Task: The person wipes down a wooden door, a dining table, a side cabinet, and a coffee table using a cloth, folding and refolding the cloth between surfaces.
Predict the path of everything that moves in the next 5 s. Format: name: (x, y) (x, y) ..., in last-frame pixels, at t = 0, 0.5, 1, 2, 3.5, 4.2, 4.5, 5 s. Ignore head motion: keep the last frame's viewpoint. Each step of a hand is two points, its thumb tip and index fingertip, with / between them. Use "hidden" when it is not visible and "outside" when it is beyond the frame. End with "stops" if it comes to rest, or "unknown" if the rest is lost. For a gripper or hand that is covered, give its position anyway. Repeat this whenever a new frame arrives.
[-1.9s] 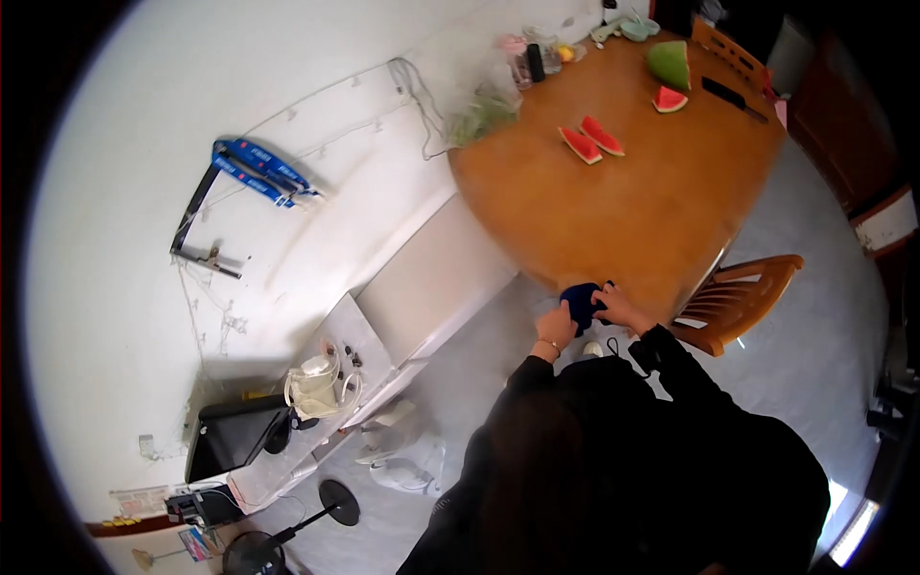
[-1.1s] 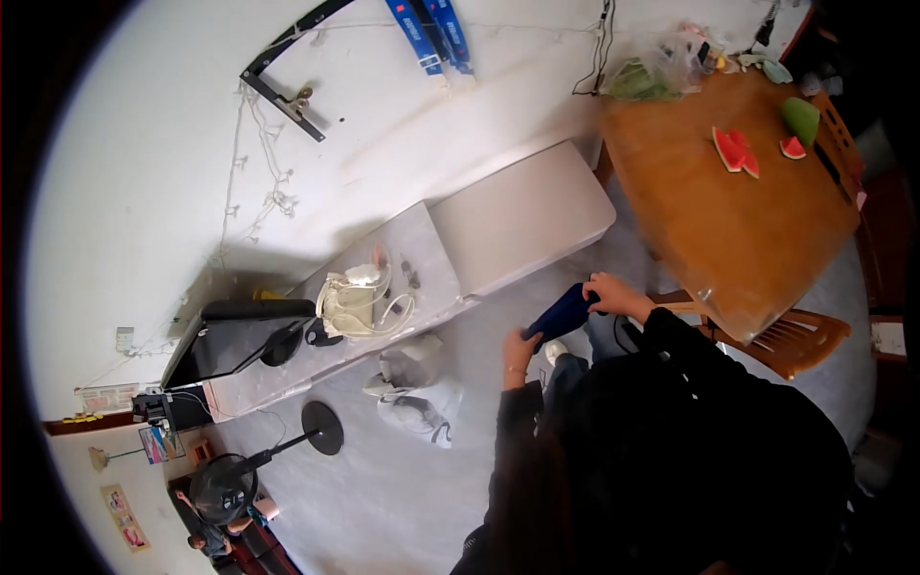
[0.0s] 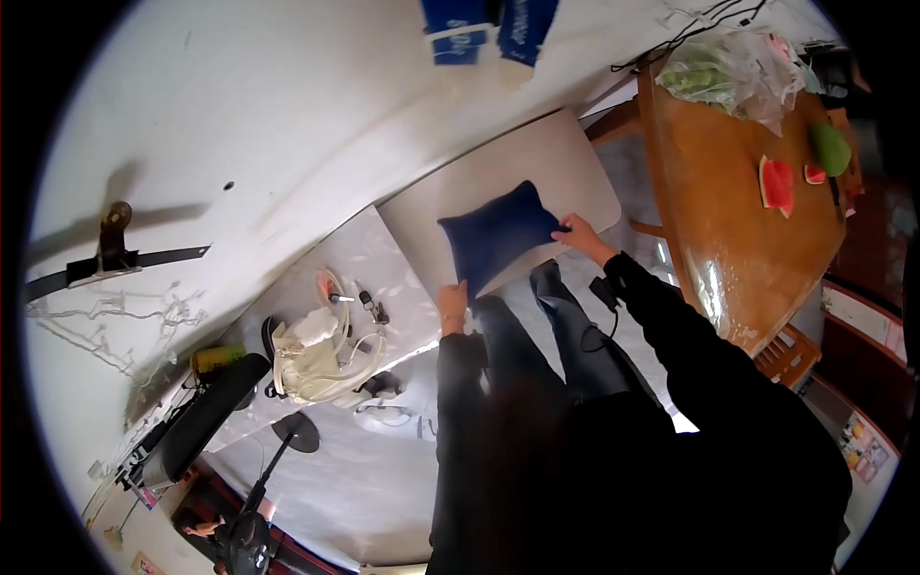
dark blue cloth: (499, 234) (489, 266) (475, 203) (492, 223) (473, 213) (532, 232) (451, 261) (433, 276)
left hand: (465, 276)/(453, 281) (442, 301)/(446, 309) (430, 269)/(428, 267) (474, 237)/(462, 222) (506, 232)/(478, 232) (519, 269)/(513, 251) (468, 307)/(447, 292) (463, 313)/(434, 302)
right hand: (552, 231)/(558, 222) (537, 237)/(540, 239) (555, 183)/(549, 182) (509, 207)/(513, 187) (481, 213)/(459, 193) (544, 239)/(542, 212) (461, 264)/(438, 245) (431, 269)/(411, 264)

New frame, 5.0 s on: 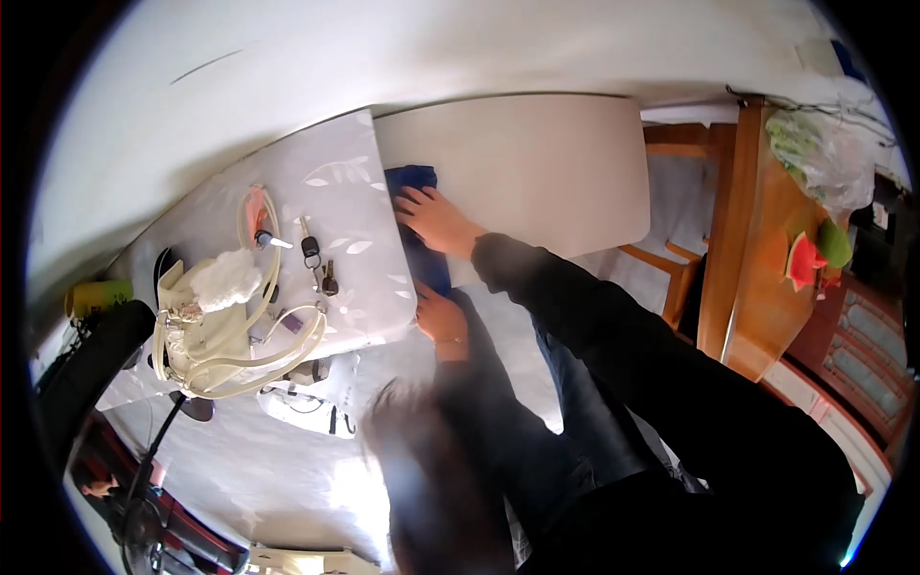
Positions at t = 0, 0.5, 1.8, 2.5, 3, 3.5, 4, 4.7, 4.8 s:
dark blue cloth: (417, 240) (557, 218) (651, 427) (626, 544) (577, 574) outside outside outside outside
left hand: (440, 300)/(406, 277) (556, 263)/(530, 242) (656, 408)/(645, 390) (637, 539)/(635, 527) (598, 568)/(601, 562) outside outside outside outside
right hand: (421, 229)/(393, 214) (575, 228)/(578, 196) (655, 449)/(659, 431) (618, 554)/(621, 549) outside outside outside outside outside

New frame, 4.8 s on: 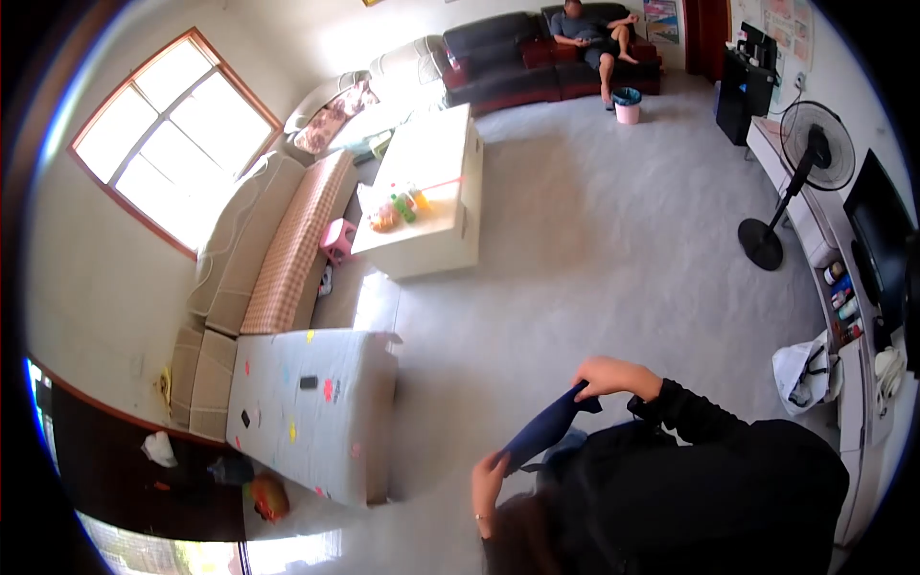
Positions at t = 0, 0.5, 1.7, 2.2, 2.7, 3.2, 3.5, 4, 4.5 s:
dark blue cloth: (546, 427) (448, 289) (318, 221) (288, 231) (274, 218) (299, 191) (312, 169) (342, 149) (357, 145)
left hand: (507, 455)/(506, 453) (415, 306)/(416, 306) (302, 225)/(303, 230) (279, 243)/(280, 247) (264, 229)/(264, 231) (287, 202)/(287, 201) (301, 181)/(302, 180) (332, 151)/(334, 150) (358, 133)/(359, 133)
right hand: (580, 403)/(579, 392) (479, 271)/(480, 268) (336, 209)/(338, 210) (301, 211)/(302, 213) (285, 206)/(286, 207) (310, 179)/(312, 179) (324, 155)/(326, 155) (349, 150)/(352, 149) (355, 159)/(358, 159)

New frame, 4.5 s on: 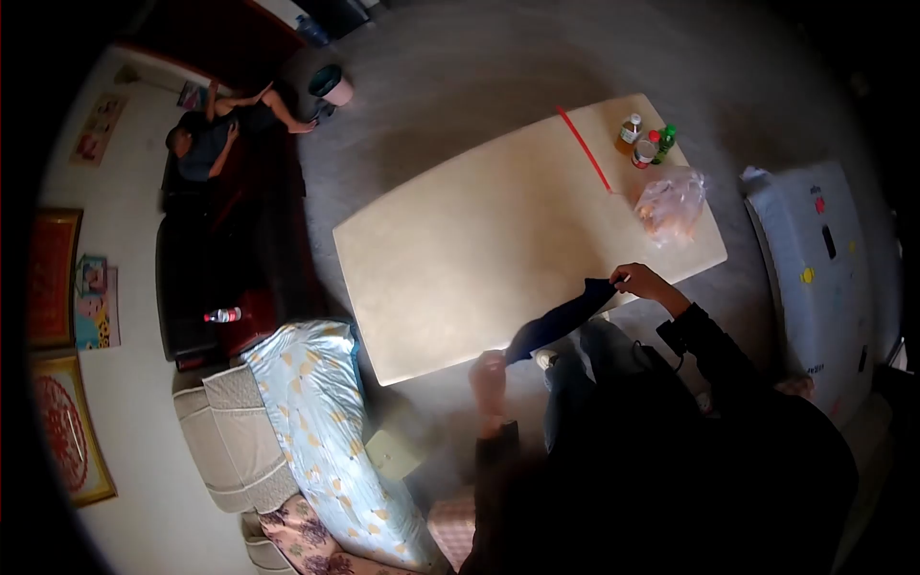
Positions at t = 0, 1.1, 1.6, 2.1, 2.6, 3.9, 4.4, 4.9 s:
dark blue cloth: (559, 321) (571, 285) (494, 300) (437, 316) (518, 264) (504, 291) (395, 350) (446, 333)
left hand: (500, 358)/(499, 353) (520, 310)/(524, 310) (442, 334)/(446, 329) (431, 347)/(424, 342) (522, 282)/(517, 268) (494, 313)/(491, 303) (404, 370)/(399, 366) (450, 349)/(445, 348)
right hand: (615, 286)/(612, 281) (625, 294)/(623, 292) (497, 290)/(518, 271) (438, 315)/(426, 301) (521, 258)/(515, 245) (509, 279)/(515, 258) (393, 349)/(380, 337) (450, 328)/(438, 318)

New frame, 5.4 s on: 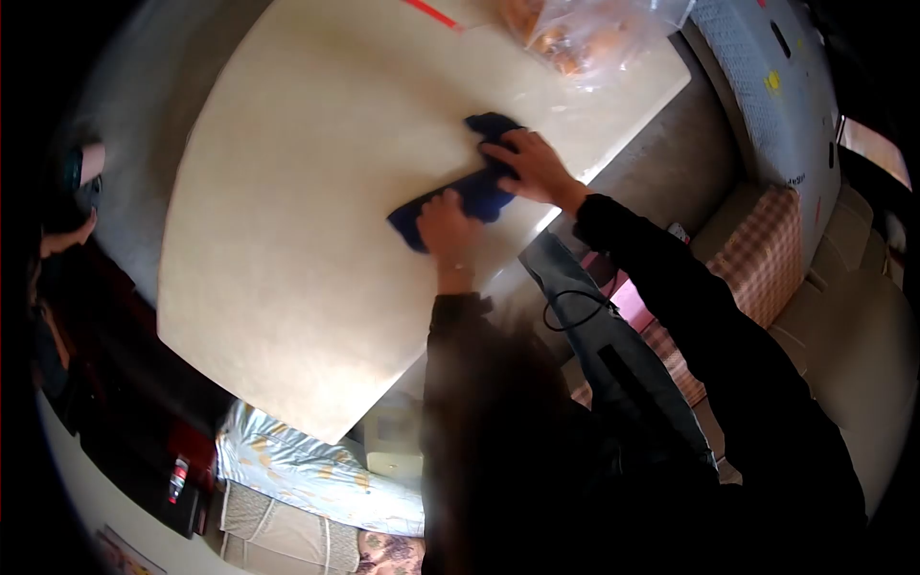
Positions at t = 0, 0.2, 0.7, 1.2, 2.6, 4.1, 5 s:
dark blue cloth: (471, 191) (556, 168) (499, 181) (279, 248) (364, 327) (347, 412) (426, 311)
left hand: (463, 216)/(456, 203) (536, 186)/(538, 172) (484, 218)/(483, 197) (281, 272)/(267, 262) (389, 341)/(372, 340) (361, 426)/(352, 424) (419, 329)/(417, 322)
right hand: (503, 182)/(485, 150) (585, 174)/(580, 138) (512, 165)/(495, 132) (260, 219)/(240, 204) (352, 320)/(326, 324) (342, 406)/(323, 403) (445, 297)/(423, 281)

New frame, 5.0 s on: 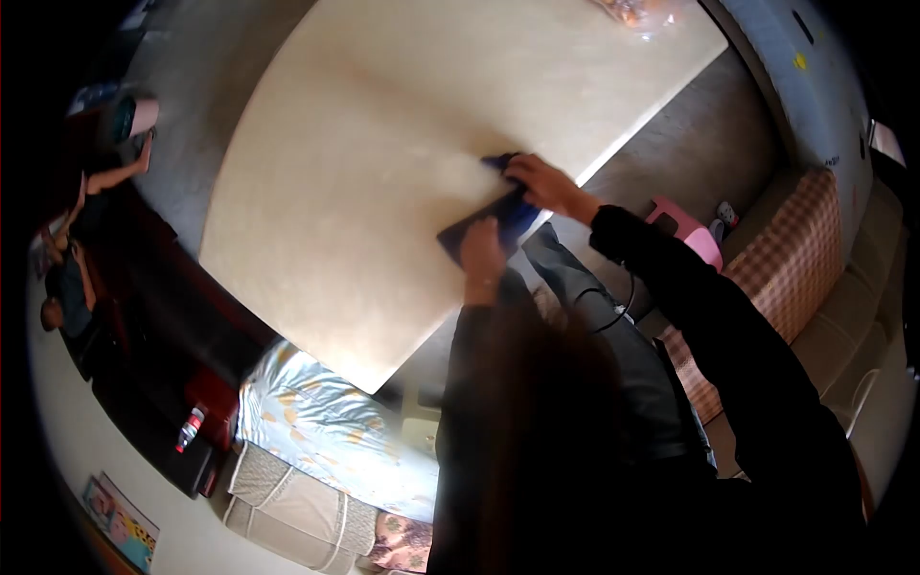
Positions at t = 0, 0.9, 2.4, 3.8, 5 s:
dark blue cloth: (505, 213) (395, 323) (397, 222) (231, 299) (438, 325)
left hand: (494, 236)/(493, 228) (390, 351)/(387, 343) (372, 244)/(375, 237) (257, 328)/(246, 315) (435, 360)/(440, 345)
right hand: (527, 196)/(507, 176) (392, 307)/(388, 280) (425, 199)/(430, 174) (223, 282)/(205, 274) (459, 313)/(452, 288)

